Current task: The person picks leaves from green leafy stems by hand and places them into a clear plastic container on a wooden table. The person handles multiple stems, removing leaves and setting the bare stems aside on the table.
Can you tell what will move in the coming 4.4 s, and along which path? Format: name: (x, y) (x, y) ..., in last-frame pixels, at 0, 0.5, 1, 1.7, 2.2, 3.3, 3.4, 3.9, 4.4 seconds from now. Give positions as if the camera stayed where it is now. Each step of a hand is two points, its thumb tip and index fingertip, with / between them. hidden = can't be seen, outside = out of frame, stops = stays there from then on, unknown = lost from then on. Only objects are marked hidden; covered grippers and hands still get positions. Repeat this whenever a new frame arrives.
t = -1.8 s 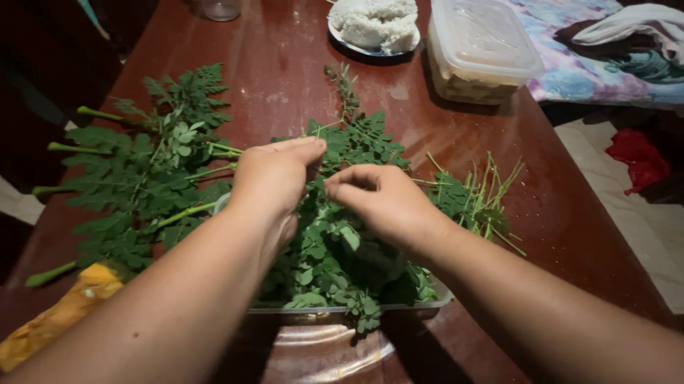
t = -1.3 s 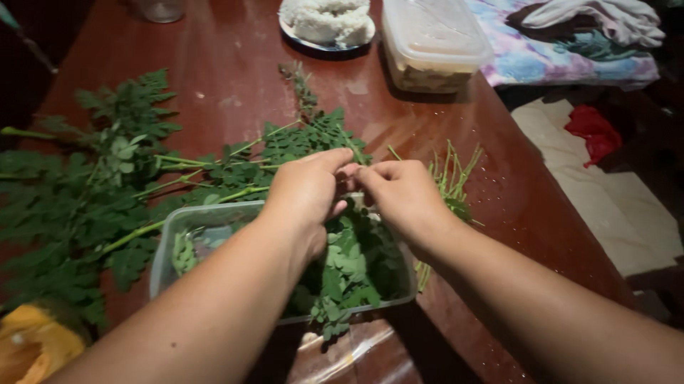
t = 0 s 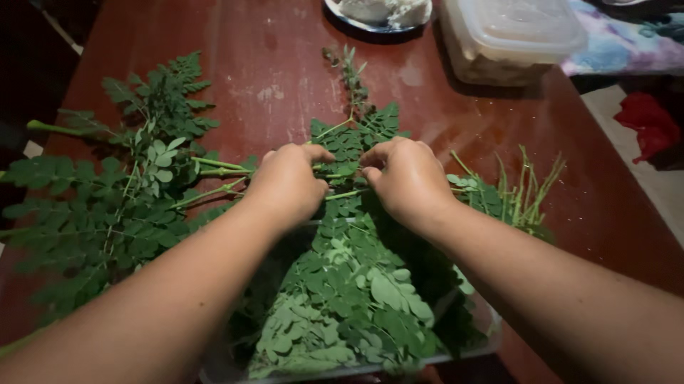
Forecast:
green leafy sprig: (358, 134) (358, 134) (362, 141) (345, 150) (328, 114) (341, 165) (337, 158) (337, 146) (347, 124)
thin branch with wilted tip: (336, 127) (336, 127) (324, 124) (324, 105) (333, 80) (330, 94) (331, 94) (334, 95) hidden
left hand: (321, 190)/(326, 161) (314, 186)/(323, 176) (305, 174)/(322, 157) (305, 148)/(312, 129) (322, 139)/(318, 137) (329, 123)/(326, 126) (331, 116)/(330, 125) (325, 119)/(328, 123) (323, 127)/(324, 132)
right hand: (368, 173)/(366, 163) (368, 180)/(352, 162) (360, 179)/(363, 171) (377, 141)/(370, 127) (343, 145)/(336, 121) (336, 127)/(337, 118) (338, 126)/(349, 120) (332, 129)/(334, 127) (338, 131)/(337, 136)

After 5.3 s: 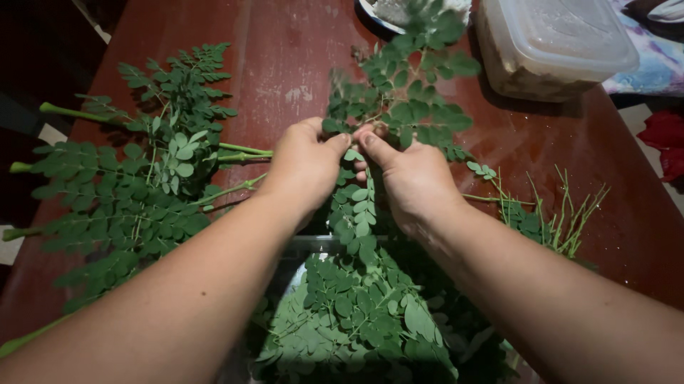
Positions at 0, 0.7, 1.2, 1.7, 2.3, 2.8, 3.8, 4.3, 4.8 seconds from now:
green leafy sprig: (393, 107) (401, 108) (415, 112) (412, 99) (401, 96) (388, 104) (358, 119) (352, 145) (321, 103)
left hand: (351, 134)/(358, 137) (311, 117)/(306, 122) (321, 121)/(309, 116) (380, 122)/(371, 123) (370, 129)/(371, 130) (365, 136)/(369, 142) (361, 153)/(355, 147) (351, 166)/(334, 160) (358, 147)/(353, 143)
right hand: (363, 133)/(358, 136) (367, 134)/(361, 148) (373, 133)/(363, 138) (372, 132)/(360, 142) (392, 120)/(382, 131) (372, 139)/(371, 138) (367, 139)/(359, 153) (360, 159)/(348, 164) (371, 148)/(364, 153)

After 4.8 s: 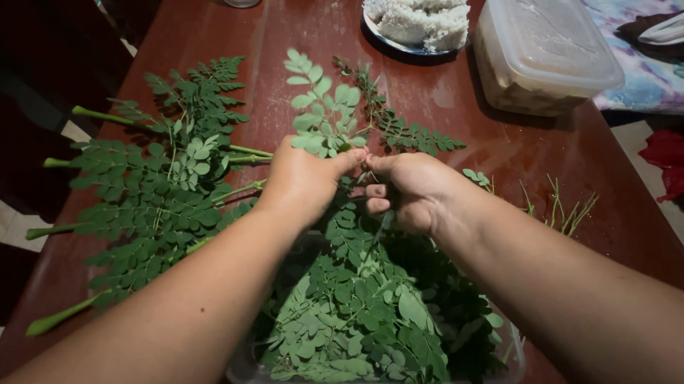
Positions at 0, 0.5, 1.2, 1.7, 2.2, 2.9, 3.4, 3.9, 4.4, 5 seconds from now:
green leafy sprig: (326, 115) (311, 106) (348, 122) (382, 131) (388, 163) (297, 134) (360, 132) (328, 136) (355, 158) (358, 237)
left hand: (359, 156)/(355, 152) (349, 136)/(353, 131) (353, 152)/(357, 173) (360, 159)/(316, 145) (367, 192)/(365, 194) (303, 155)/(312, 168) (362, 168)/(365, 175) (341, 163)/(344, 180) (350, 184)/(351, 199) (350, 230)/(353, 243)
right hand: (372, 158)/(365, 162) (386, 149)/(379, 156) (368, 145)/(365, 127) (374, 173)/(377, 170) (368, 216)/(375, 203) (384, 247)/(385, 242) (370, 174)/(370, 174) (356, 252)/(363, 230) (383, 229)/(386, 220) (361, 239)/(361, 228)

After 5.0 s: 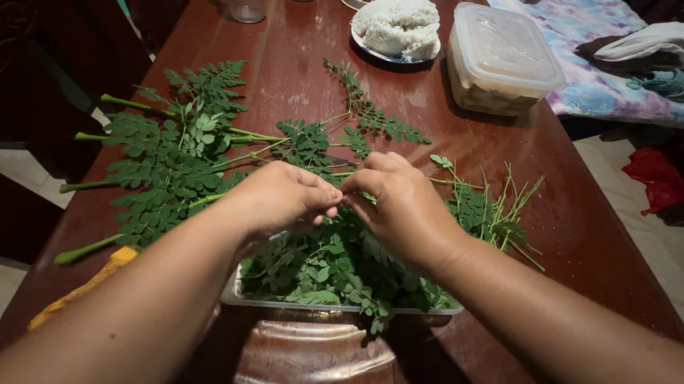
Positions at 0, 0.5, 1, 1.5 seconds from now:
green leafy sprig: (344, 201) (347, 187) (340, 183) (398, 171)
left hand: (338, 195)/(340, 207) (341, 190)/(341, 201) (334, 163)/(332, 168) (387, 168)/(388, 175)
right hand: (346, 200)/(347, 191) (355, 187)/(357, 189) (358, 221)/(368, 201) (391, 185)/(390, 191)

